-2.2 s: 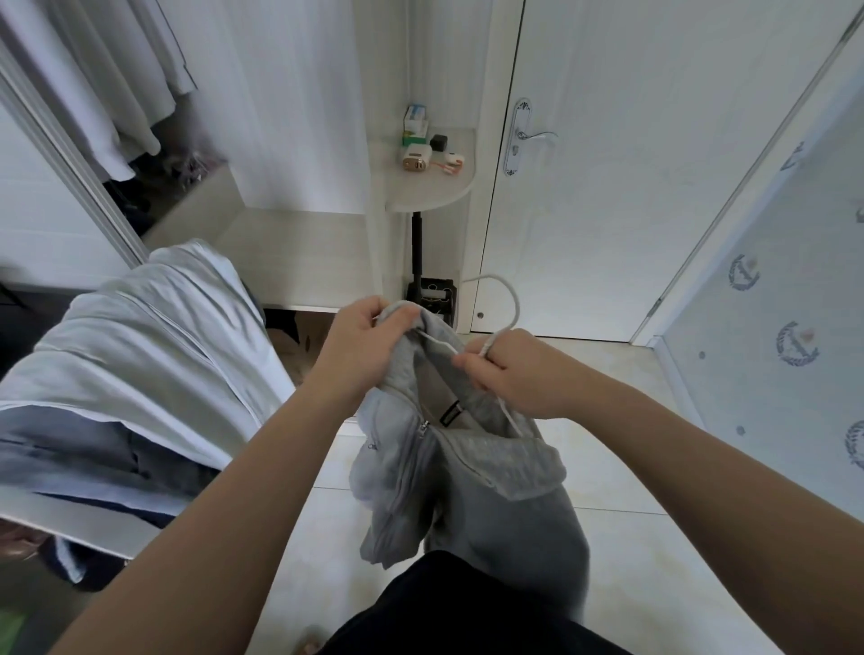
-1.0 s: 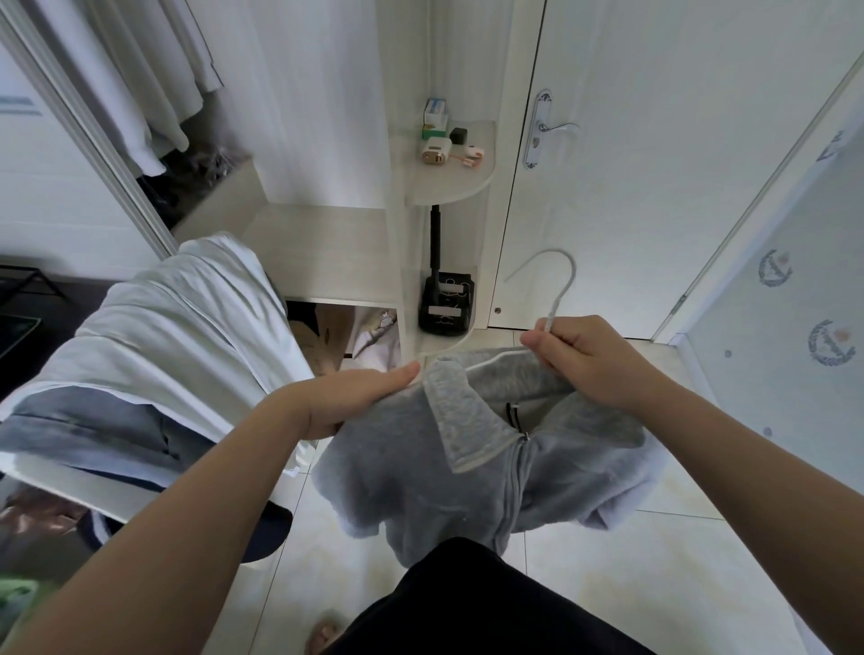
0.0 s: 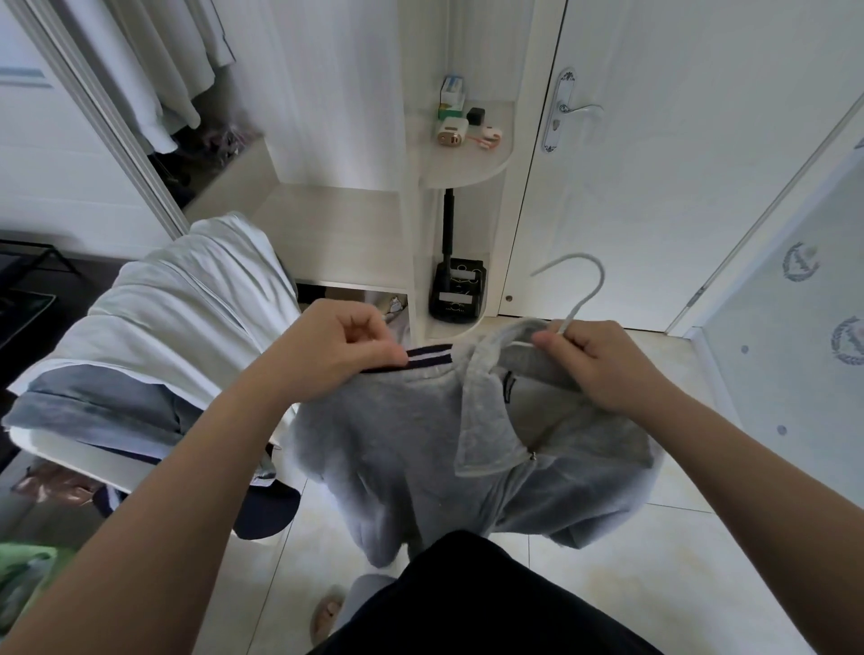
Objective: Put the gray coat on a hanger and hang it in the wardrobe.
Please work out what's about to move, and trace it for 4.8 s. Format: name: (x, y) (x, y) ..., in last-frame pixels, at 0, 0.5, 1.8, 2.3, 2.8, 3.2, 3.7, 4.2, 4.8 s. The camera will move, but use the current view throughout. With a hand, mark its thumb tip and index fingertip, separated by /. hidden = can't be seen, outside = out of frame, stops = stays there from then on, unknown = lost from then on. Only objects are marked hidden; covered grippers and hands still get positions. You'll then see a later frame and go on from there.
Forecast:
gray zip-up coat with navy stripes: (466, 446) (474, 431) (441, 405) (437, 398) (425, 392) (393, 263) outside outside outside
white wire hanger: (551, 348) (518, 337) (399, 298) (420, 275) (432, 222) outside outside outside outside
left hand: (405, 353)/(387, 354) (412, 340)/(419, 320) (328, 314)/(334, 324) (343, 292)/(356, 300) (348, 236)/(363, 242) (268, 29)/(282, 65) outside outside outside
right hand: (532, 336)/(553, 368) (501, 323)/(536, 362) (581, 320)/(577, 323) (585, 330)/(589, 310) (553, 272)/(542, 263) (535, 50)/(523, 54) outside outside outside

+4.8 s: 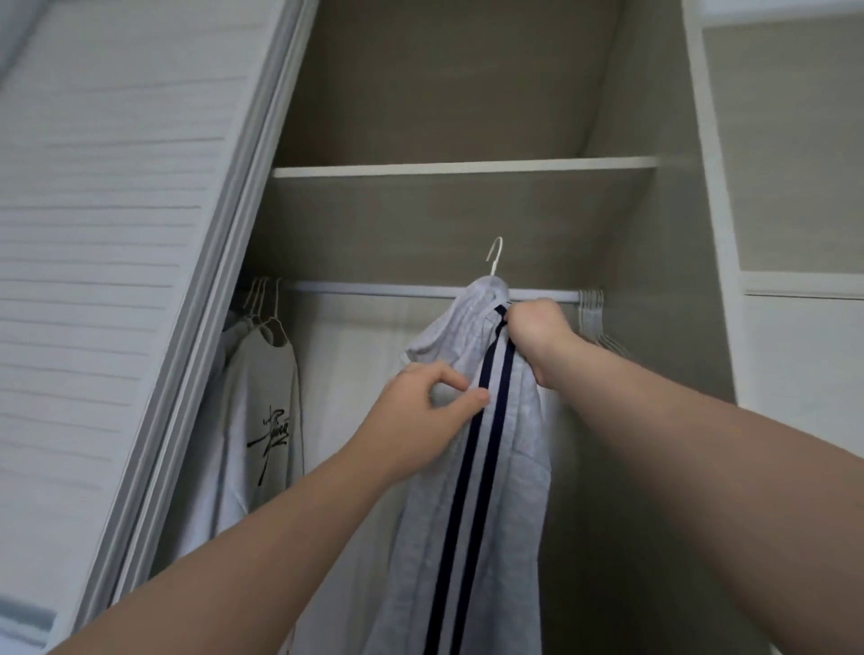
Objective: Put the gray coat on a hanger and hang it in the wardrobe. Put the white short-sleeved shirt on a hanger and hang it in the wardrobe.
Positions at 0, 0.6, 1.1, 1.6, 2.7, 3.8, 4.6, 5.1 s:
gray zip-up coat with navy stripes: (475, 479) (453, 415) (420, 432) (366, 452) (260, 470) hidden hidden hidden
white wire hanger: (493, 274) (464, 290) (435, 313) (406, 315) (298, 312) hidden hidden hidden
left hand: (485, 390)/(471, 389) (451, 424)/(459, 394) (425, 433)/(435, 409) (338, 430)/(360, 407) (211, 459)/(226, 441) unknown
right hand: (513, 322)/(500, 322) (469, 317)/(466, 319) (444, 345)/(442, 350) (391, 360)/(391, 359) (261, 367)/(272, 356) unknown

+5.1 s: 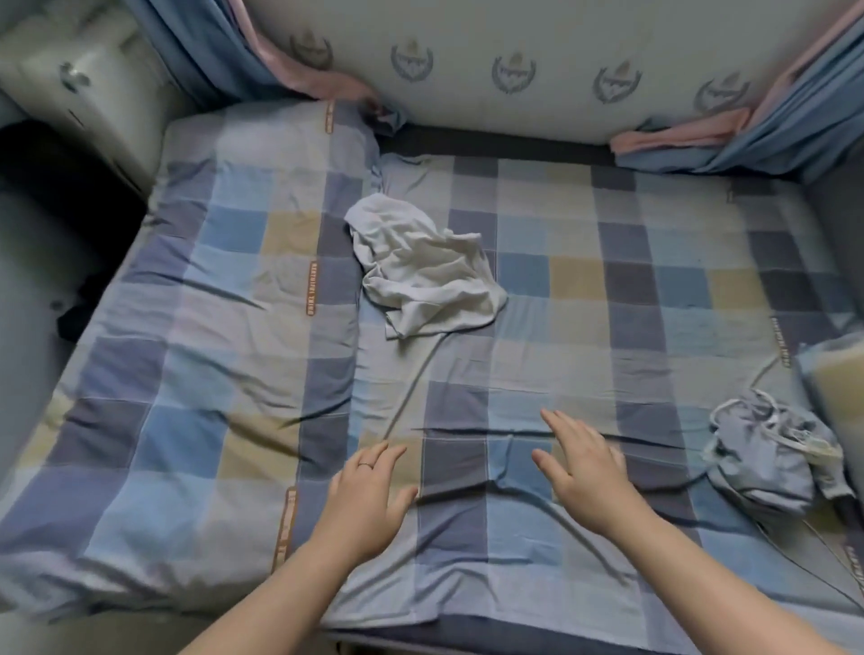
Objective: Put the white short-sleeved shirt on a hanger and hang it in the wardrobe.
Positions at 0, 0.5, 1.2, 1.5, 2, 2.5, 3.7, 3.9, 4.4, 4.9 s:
white short-sleeved shirt: (424, 270) (424, 270) (418, 294) (424, 332) (437, 433) (429, 429) (424, 416) (415, 436) (520, 534) (776, 516)
left hand: (413, 480)/(402, 439) (398, 374)/(395, 350) (400, 366)/(400, 364) (421, 439)/(419, 442) (414, 599)/(408, 604) (385, 430)/(372, 412) (375, 392)/(374, 384) (390, 429)/(383, 430) (467, 500)/(404, 431) (724, 361)/(683, 401)
right hand: (536, 446)/(543, 406) (435, 358)/(439, 333) (439, 351)/(439, 355) (460, 423)/(460, 427) (463, 582)/(465, 595) (422, 426)/(424, 411) (433, 374)/(429, 368) (458, 396)/(451, 391) (621, 450)/(628, 446) outside

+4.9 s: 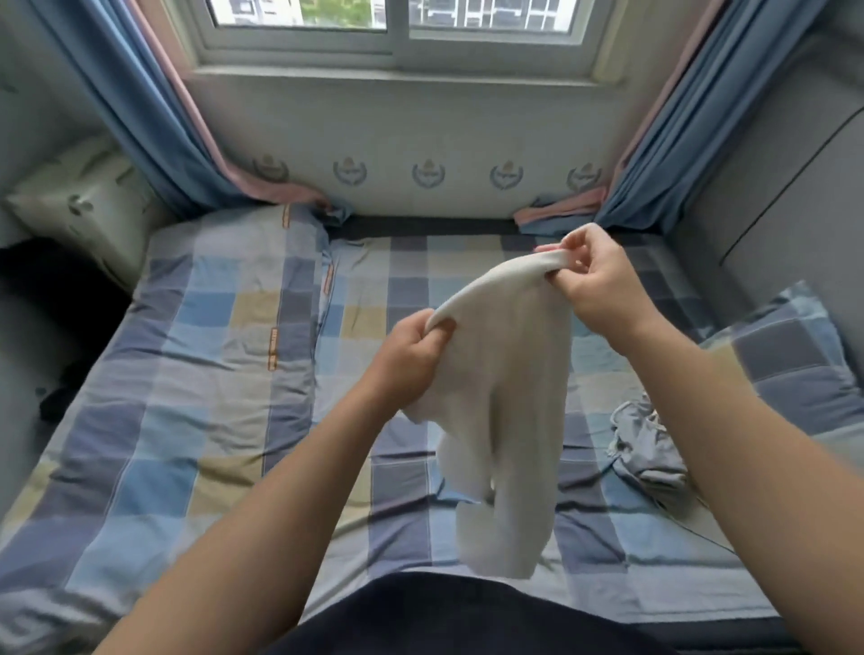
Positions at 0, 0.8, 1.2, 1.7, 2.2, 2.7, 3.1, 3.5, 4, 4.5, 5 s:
white short-sleeved shirt: (497, 398) (466, 388) (510, 419) (554, 426) (471, 428) (526, 426) (505, 446) (518, 463) (568, 460) (504, 512) (521, 487)
left hand: (450, 317)/(446, 345) (455, 236)/(463, 247) (486, 313)/(487, 318) (524, 347)/(530, 351) (521, 311)/(523, 318) (509, 418)/(500, 419) (490, 341)/(496, 352) (510, 375)/(479, 351) (518, 475)/(515, 470) (525, 399)/(526, 418) (527, 513)/(496, 439)
right hand: (550, 276)/(553, 258) (540, 412)/(542, 425) (561, 336)/(552, 340) (561, 309)/(556, 304) (521, 407)/(517, 398) (562, 306)/(555, 303) (529, 465)/(549, 419) (573, 391)/(562, 387) (598, 366)/(578, 358) (513, 463)/(512, 423) (561, 412)/(535, 398)

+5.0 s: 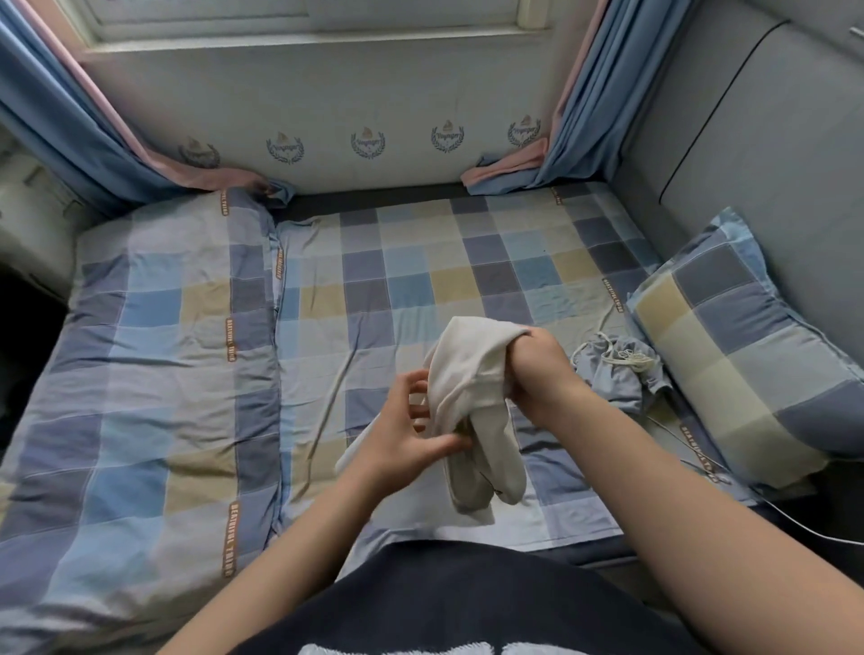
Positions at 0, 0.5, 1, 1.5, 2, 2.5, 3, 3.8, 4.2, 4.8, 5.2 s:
white short-sleeved shirt: (466, 419) (483, 414) (407, 464) (384, 472) (277, 556) outside hidden hidden hidden hidden hidden
left hand: (471, 440)/(439, 380) (408, 383)/(421, 389) (390, 373)/(414, 368) (290, 420)/(312, 423) (265, 451)/(265, 462) outside unknown
right hand: (496, 345)/(471, 336) (573, 358)/(568, 341) (468, 402)/(461, 404) (497, 424)/(479, 425) outside unknown

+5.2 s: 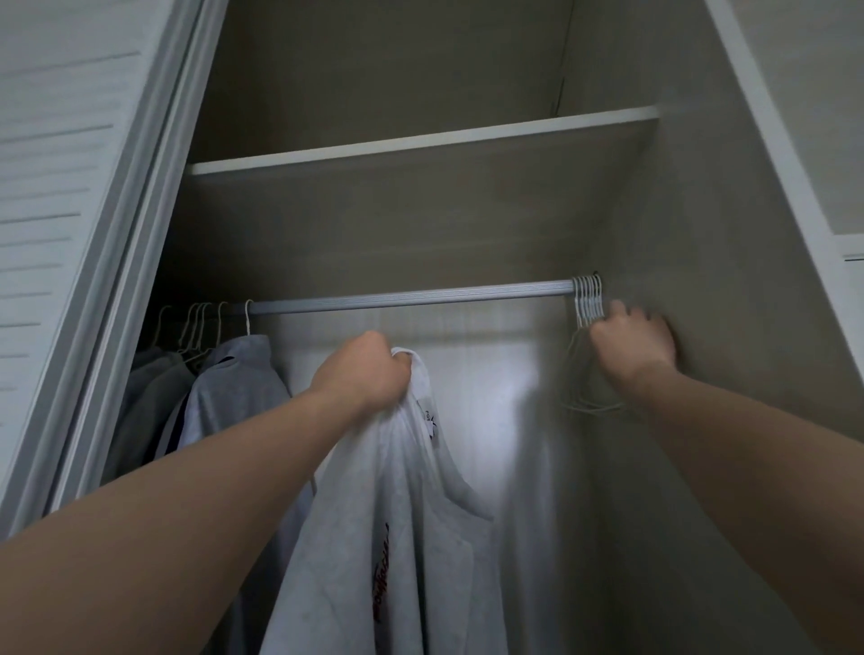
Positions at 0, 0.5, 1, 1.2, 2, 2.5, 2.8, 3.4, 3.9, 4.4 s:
white short-sleeved shirt: (398, 527) (399, 517) (432, 595) outside hidden hidden hidden hidden hidden hidden
white wire hanger: hidden (562, 322) (599, 290) outside hidden hidden hidden hidden hidden hidden
left hand: (396, 352)/(381, 376) (410, 321)/(402, 343) (436, 306)/(431, 334) (486, 291)/(488, 337) unknown
right hand: (612, 331)/(606, 325) (607, 320)/(615, 308) (728, 307)/(679, 303) outside unknown

